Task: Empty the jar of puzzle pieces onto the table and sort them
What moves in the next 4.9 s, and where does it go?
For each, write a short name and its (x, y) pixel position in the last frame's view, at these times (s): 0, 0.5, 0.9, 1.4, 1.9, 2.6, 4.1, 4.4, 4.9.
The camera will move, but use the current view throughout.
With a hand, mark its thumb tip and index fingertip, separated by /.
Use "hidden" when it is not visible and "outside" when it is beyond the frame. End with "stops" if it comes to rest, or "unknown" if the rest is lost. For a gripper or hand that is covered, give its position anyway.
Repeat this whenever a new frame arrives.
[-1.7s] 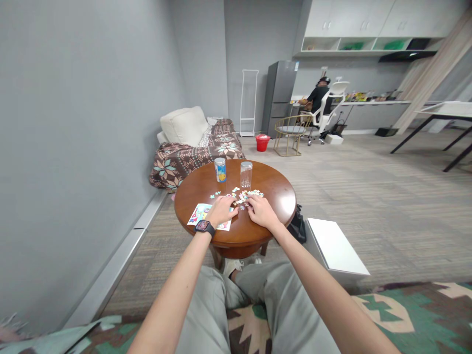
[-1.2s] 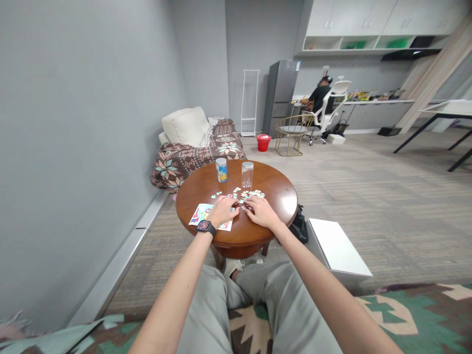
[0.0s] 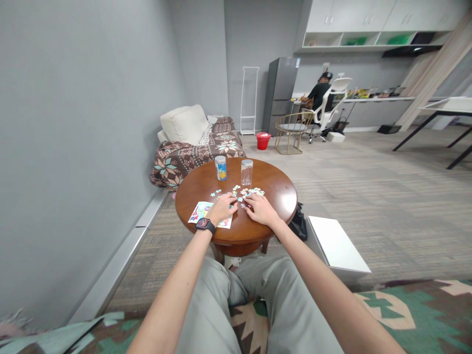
right hand: (245, 207)/(242, 201) (246, 207)/(242, 201) (246, 207)/(242, 198) (248, 206)/(244, 197) (249, 205)/(244, 199) (249, 202)/(248, 196) (261, 198)/(259, 193) (260, 199)/(258, 195) (264, 197)/(261, 196)

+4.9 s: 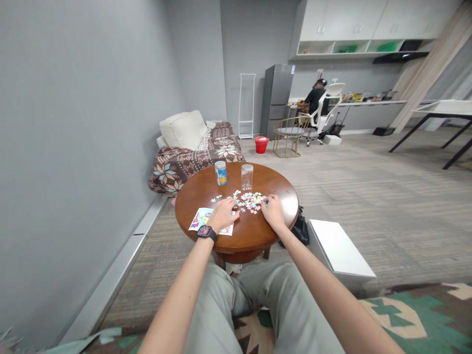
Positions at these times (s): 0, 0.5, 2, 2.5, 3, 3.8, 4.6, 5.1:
right hand: (265, 202)/(262, 202) (261, 202)/(258, 203) (263, 202)/(259, 201) (261, 203)/(258, 201) (263, 202)/(261, 203) (256, 207)/(253, 202) (259, 204)/(257, 203) (260, 204)/(260, 203)

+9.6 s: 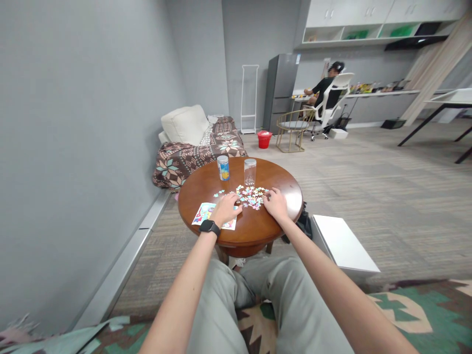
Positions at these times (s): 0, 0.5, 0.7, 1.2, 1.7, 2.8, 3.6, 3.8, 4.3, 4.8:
right hand: (266, 197)/(264, 196) (268, 198)/(265, 196) (266, 198)/(263, 197) (266, 197)/(264, 197) (266, 196)/(264, 198) (254, 198)/(253, 198) (256, 201)/(254, 198) stops

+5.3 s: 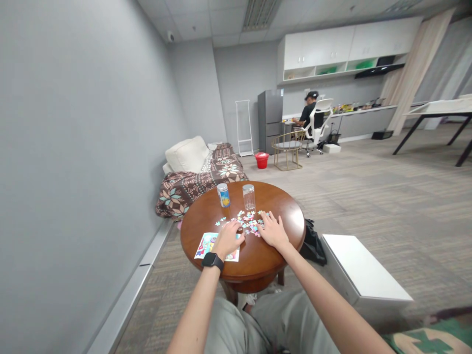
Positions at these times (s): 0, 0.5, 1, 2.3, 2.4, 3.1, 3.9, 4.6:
colorful puzzle picture sheet: (218, 246) (218, 246) (218, 246) (218, 246) (218, 246) (218, 246) (213, 255) (219, 242)
left hand: (242, 233)/(244, 230) (242, 234)/(244, 229) (242, 234)/(244, 229) (240, 230)/(241, 225) (238, 229)/(239, 227) (242, 234)/(245, 234) (241, 248)/(239, 239) (236, 224)/(237, 223)
right hand: (260, 224)/(261, 213) (261, 225)/(257, 221) (263, 226)/(258, 222) (264, 222)/(262, 216) (268, 221)/(265, 215) (277, 232)/(270, 231) (272, 231)/(263, 226) (262, 234)/(262, 222)

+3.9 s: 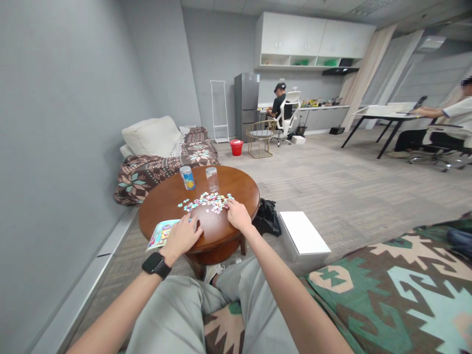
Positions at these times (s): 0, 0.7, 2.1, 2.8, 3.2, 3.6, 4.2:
colorful puzzle picture sheet: (171, 234) (179, 222) (180, 222) (171, 234) (181, 219) (174, 227) (172, 221)
left hand: (200, 225)/(199, 218) (198, 205)/(199, 205) (191, 192)/(192, 188) (186, 235)/(185, 222) (195, 219)/(193, 209) (189, 228)/(188, 217) (186, 221)/(184, 211)
right hand: (229, 209)/(222, 206) (220, 213)/(222, 202) stops

